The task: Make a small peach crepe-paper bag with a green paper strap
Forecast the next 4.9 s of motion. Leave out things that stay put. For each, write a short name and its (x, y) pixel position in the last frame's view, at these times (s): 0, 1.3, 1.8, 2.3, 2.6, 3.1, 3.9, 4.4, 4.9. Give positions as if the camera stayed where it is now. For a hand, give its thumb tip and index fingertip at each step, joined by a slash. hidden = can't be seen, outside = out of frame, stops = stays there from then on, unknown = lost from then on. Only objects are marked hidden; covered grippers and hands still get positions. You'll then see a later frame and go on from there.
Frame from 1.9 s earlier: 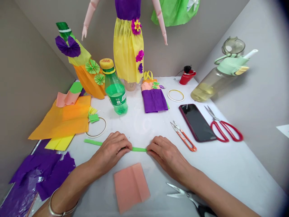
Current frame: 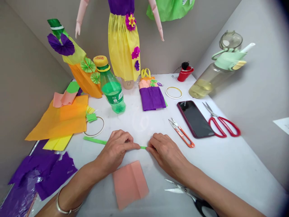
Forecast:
long green paper strip: (124, 145) (121, 146) (121, 146) (121, 146) (122, 146) (121, 146) (122, 149) (117, 149) (117, 152)
left hand: (129, 142)/(140, 148) (127, 161)/(145, 149) (131, 162)/(148, 149) (143, 165)/(149, 149) (144, 168)/(150, 149) (148, 168)/(155, 150) (155, 175)/(158, 148) (145, 155)/(149, 152) (153, 148)/(149, 147)
right hand: (150, 147)/(151, 151) (159, 148)/(161, 155) (160, 148)/(163, 155) (161, 149)/(165, 155) (162, 148)/(166, 155) (168, 144)/(173, 151) (167, 151)/(168, 154) (167, 156)/(165, 156) (159, 157)/(161, 150)

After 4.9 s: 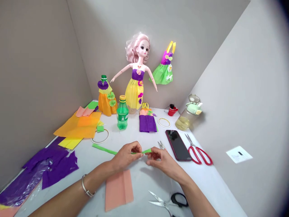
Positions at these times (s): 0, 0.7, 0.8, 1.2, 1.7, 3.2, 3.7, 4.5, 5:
long green paper strip: (117, 154) (116, 157) (122, 156) (137, 151) (138, 151) (142, 155) (143, 155) (144, 155) (144, 153)
left hand: (143, 155)/(140, 154) (143, 158)/(143, 160) (141, 155)/(142, 159) (134, 152)/(135, 157) (138, 152)/(138, 157) (143, 158)/(142, 162) (143, 157)/(142, 161) stops
right hand: (146, 162)/(148, 159) (146, 153)/(148, 157) (148, 150)/(151, 155) (153, 147)/(155, 151) (147, 153)/(144, 153) (144, 154)/(145, 157) (145, 153)/(145, 157) (145, 153)/(146, 157) (146, 152)/(147, 155)

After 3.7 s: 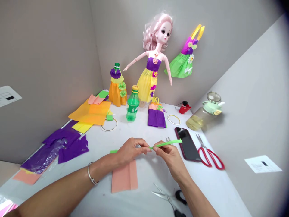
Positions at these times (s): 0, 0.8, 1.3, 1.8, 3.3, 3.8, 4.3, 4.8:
long green paper strip: (151, 148) (152, 148) (153, 146) (155, 146) (158, 145) (158, 144) (158, 144) (158, 142)
left hand: (151, 150)/(150, 153) (151, 151)/(150, 153) (150, 150)/(149, 152) (150, 150)/(148, 153) (148, 148)/(147, 152) (147, 151)/(146, 153) (146, 150)/(143, 153) (144, 148)/(141, 152)
right hand: (154, 147)/(154, 151) (155, 146)/(154, 150) (156, 146)/(156, 149) (157, 146)/(156, 147) (158, 145)/(158, 146) (159, 144)/(159, 147) (162, 142)/(162, 144) (164, 140)/(165, 144)

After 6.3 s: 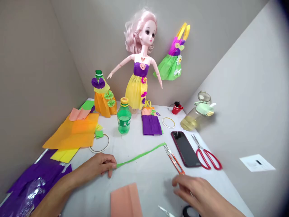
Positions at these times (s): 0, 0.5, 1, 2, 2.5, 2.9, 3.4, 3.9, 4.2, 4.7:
long green paper strip: (140, 156) (142, 149) (140, 147) (145, 153) (149, 152) (151, 151) (151, 152) (150, 145) (147, 142) (146, 141)
folded peach crepe-paper bag: (126, 202) (126, 202) (126, 202) (126, 202) (126, 202) (126, 202) (127, 204) (134, 172) (134, 168) (133, 170)
left hand: (116, 165)/(113, 171) (126, 165)/(125, 168) (123, 160)/(122, 161) (125, 170)/(132, 166) (110, 197)/(116, 190) (108, 197)/(115, 190) (113, 199)/(112, 202) (130, 166)/(131, 157) (131, 162)/(130, 152) (130, 161)/(131, 152)
right hand: (176, 189)/(177, 193) (147, 187)/(148, 196) (128, 166)/(134, 172) (132, 160)/(132, 165) (136, 162)/(137, 161) (139, 161)/(139, 160) (139, 161)/(140, 161) (138, 153)/(139, 152) (135, 151)/(135, 150) (133, 151)/(134, 148)

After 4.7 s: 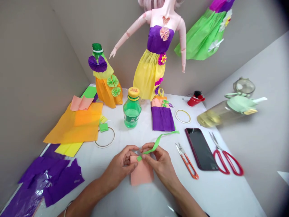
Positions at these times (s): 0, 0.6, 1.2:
folded peach crepe-paper bag: (141, 171) (141, 175) (131, 175)
left hand: (138, 163)/(138, 150) (140, 161)/(139, 152) (133, 162)/(133, 151)
right hand: (142, 154)/(143, 149) (142, 154)/(142, 149) (147, 150)/(147, 157)

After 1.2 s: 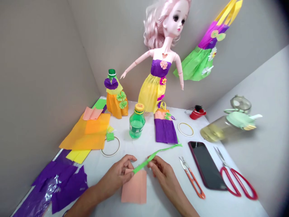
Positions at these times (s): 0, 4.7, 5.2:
folded peach crepe-paper bag: (134, 186) (136, 192) (136, 192)
thin white tape roll: (110, 146) (121, 148) (109, 147)
small folded green paper piece: (110, 136) (118, 144) (122, 145)
left hand: (136, 172)/(136, 162) (113, 156)/(113, 156) (103, 146)/(104, 141)

